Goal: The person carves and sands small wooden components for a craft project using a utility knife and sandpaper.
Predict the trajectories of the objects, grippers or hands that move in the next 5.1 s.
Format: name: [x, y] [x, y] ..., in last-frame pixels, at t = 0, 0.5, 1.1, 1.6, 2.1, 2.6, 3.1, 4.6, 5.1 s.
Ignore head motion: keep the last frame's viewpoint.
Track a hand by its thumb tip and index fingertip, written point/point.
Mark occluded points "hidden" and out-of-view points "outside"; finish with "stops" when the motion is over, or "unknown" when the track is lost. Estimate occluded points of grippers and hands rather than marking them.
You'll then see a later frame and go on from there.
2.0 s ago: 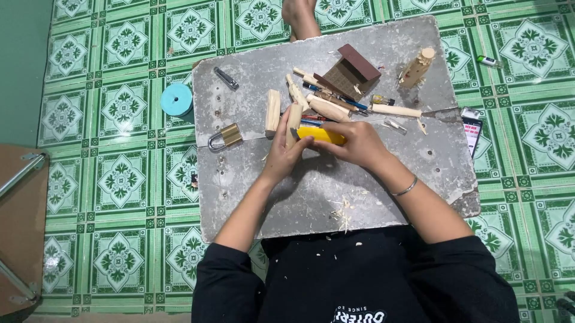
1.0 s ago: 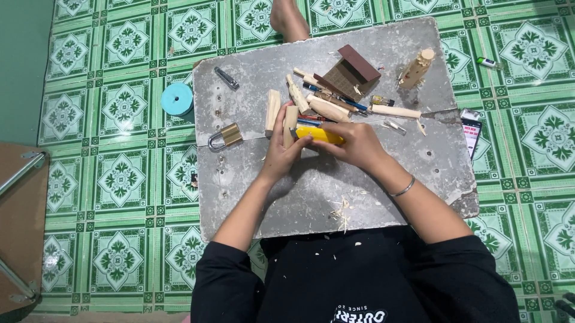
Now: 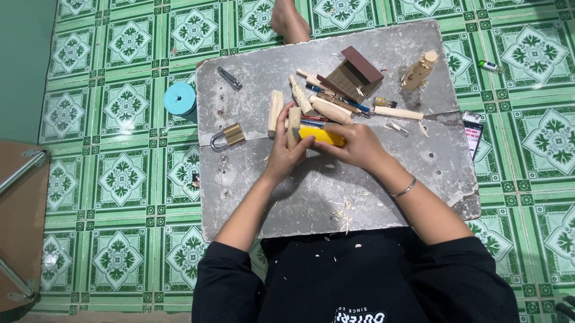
yellow utility knife: [330, 137] [329, 135] [334, 133] [330, 143] [330, 140] [332, 139] [329, 133] [337, 129] [339, 127]
left hand: [315, 139]/[292, 101] [313, 135]/[298, 108] [285, 123]/[297, 109] [313, 149]/[292, 103] [316, 143]/[295, 101] [315, 145]/[296, 103] [309, 132]/[293, 105] [322, 151]/[306, 109] [288, 125]/[299, 116]
right hand: [320, 145]/[323, 131] [321, 142]/[324, 127] [325, 138]/[330, 125] [323, 149]/[324, 135] [321, 147]/[322, 132] [324, 148]/[327, 133] [319, 141]/[321, 127] [330, 138]/[333, 122] [331, 133]/[334, 121]

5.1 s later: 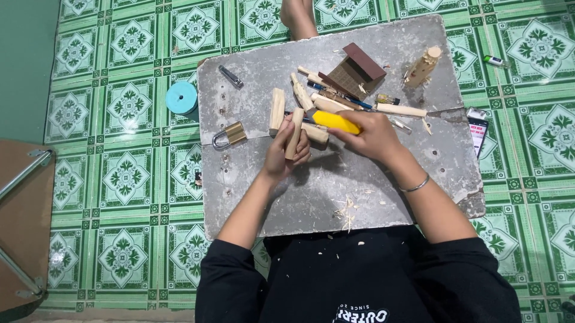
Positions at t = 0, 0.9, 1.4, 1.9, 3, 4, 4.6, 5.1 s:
yellow utility knife: [342, 124] [342, 128] [330, 141] [346, 118] [372, 98] [361, 110] [359, 129] [356, 127]
short pale wooden dowel: [294, 134] [295, 130] [295, 130] [300, 126] [313, 136] [316, 135] stops
left hand: [291, 122]/[301, 113] [288, 118]/[306, 104] [288, 119]/[304, 103] [308, 132]/[308, 112] [321, 144]/[320, 122] [322, 146]/[322, 119] [320, 148]/[321, 126] [321, 147]/[320, 124]
right hand: [333, 130]/[337, 118] [332, 136]/[335, 122] [321, 149]/[323, 134] [336, 125]/[342, 111] [363, 101]/[374, 90] [361, 111]/[356, 112] [358, 125]/[368, 145] [353, 125]/[370, 145]

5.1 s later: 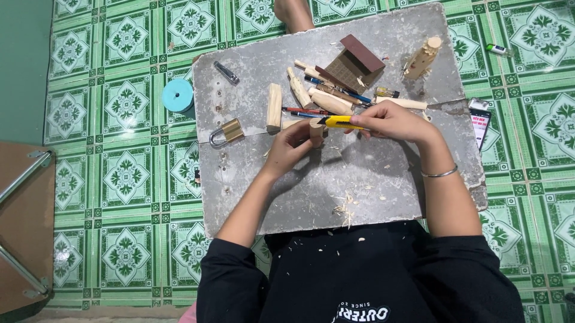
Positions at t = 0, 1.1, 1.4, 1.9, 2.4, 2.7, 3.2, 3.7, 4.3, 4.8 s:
yellow utility knife: [355, 122] [361, 121] [362, 121] stops
right hand: [351, 120]/[370, 140] [363, 122]/[361, 131] [363, 122]/[361, 130] [363, 122]/[360, 129] [362, 122]/[359, 128] [362, 122]/[359, 128] [367, 126]/[368, 126] stops

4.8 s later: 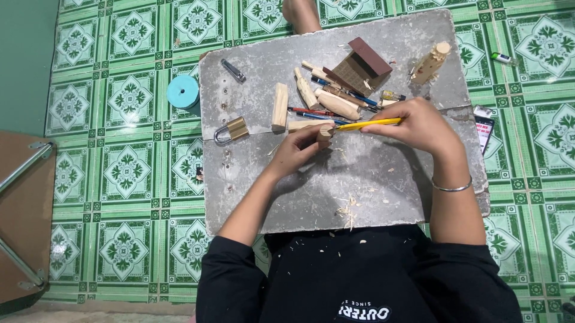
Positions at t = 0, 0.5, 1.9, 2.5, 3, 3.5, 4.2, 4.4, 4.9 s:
yellow utility knife: [370, 123] [365, 121] [335, 127] [341, 128] [345, 145] [358, 146] [364, 149] stops
short pale wooden dowel: [324, 135] [322, 134] [319, 133] [318, 133] [319, 130] [307, 124] [318, 135] [318, 136] [325, 142]
folded reddish-brown sandpaper: [360, 67] [360, 67] [360, 67] [360, 67] [360, 67] [360, 67] [362, 69] [371, 67] [405, 46]
left hand: [324, 148]/[328, 128] [325, 148]/[328, 127] [329, 139]/[334, 132] [330, 139]/[334, 134] [324, 143]/[328, 134] [309, 124]/[311, 111] [326, 135]/[328, 128] [326, 135]/[327, 127] [329, 138]/[325, 113]
right hand: [370, 130]/[372, 127] [365, 128]/[380, 127] [354, 119]/[353, 132] [361, 118]/[366, 133] [366, 146]/[358, 146] [358, 152]/[363, 131] [357, 91]/[389, 49] [374, 82]/[382, 57] [400, 75]/[399, 53]

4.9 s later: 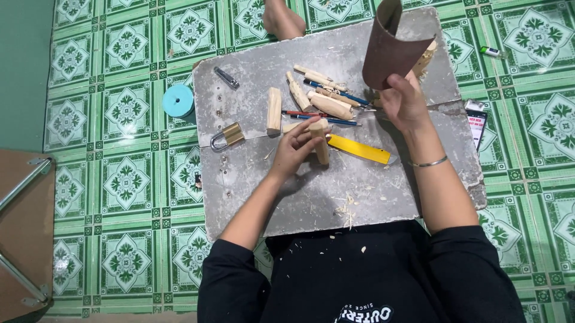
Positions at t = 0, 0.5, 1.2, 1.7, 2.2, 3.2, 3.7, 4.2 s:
short pale wooden dowel: [320, 144] [298, 132] [295, 134] [291, 140] [288, 142] [304, 131] [307, 122] hidden
folded reddish-brown sandpaper: [393, 47] [351, 81] [322, 97] [302, 109] [307, 111] [263, 98] [275, 98] [298, 99]
left hand: [323, 140]/[319, 115] [289, 118]/[305, 118] [286, 121]/[308, 127] [287, 125]/[293, 130] [265, 111]/[291, 96] [253, 105]/[262, 108] [259, 110]/[276, 109] [299, 129]/[296, 130]
right hand: [389, 74]/[387, 53] [353, 101]/[351, 80] [330, 115]/[332, 87] [353, 98]/[317, 93] [342, 101]/[328, 87] [316, 138]/[313, 121] [315, 132]/[314, 113] [323, 116]/[345, 85]

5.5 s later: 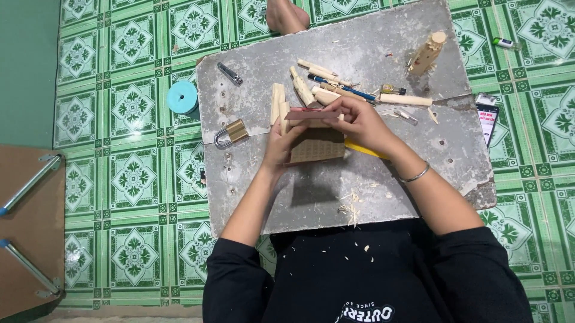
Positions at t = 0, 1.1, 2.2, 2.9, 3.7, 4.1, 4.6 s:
folded reddish-brown sandpaper: [316, 133] [327, 124] [314, 125] [313, 123] [313, 124] [319, 116] [328, 97]
left hand: [309, 126]/[301, 113] [295, 122]/[296, 104] [302, 122]/[291, 115] [306, 123]/[288, 115] [304, 125]/[286, 119] [278, 110]/[288, 118] [286, 114]/[294, 104]
right hand: [328, 122]/[324, 111] [334, 124]/[330, 102] [319, 124]/[316, 121] [321, 141]/[313, 114] [316, 139]/[310, 112] [321, 129]/[316, 106] [344, 93]/[325, 96]

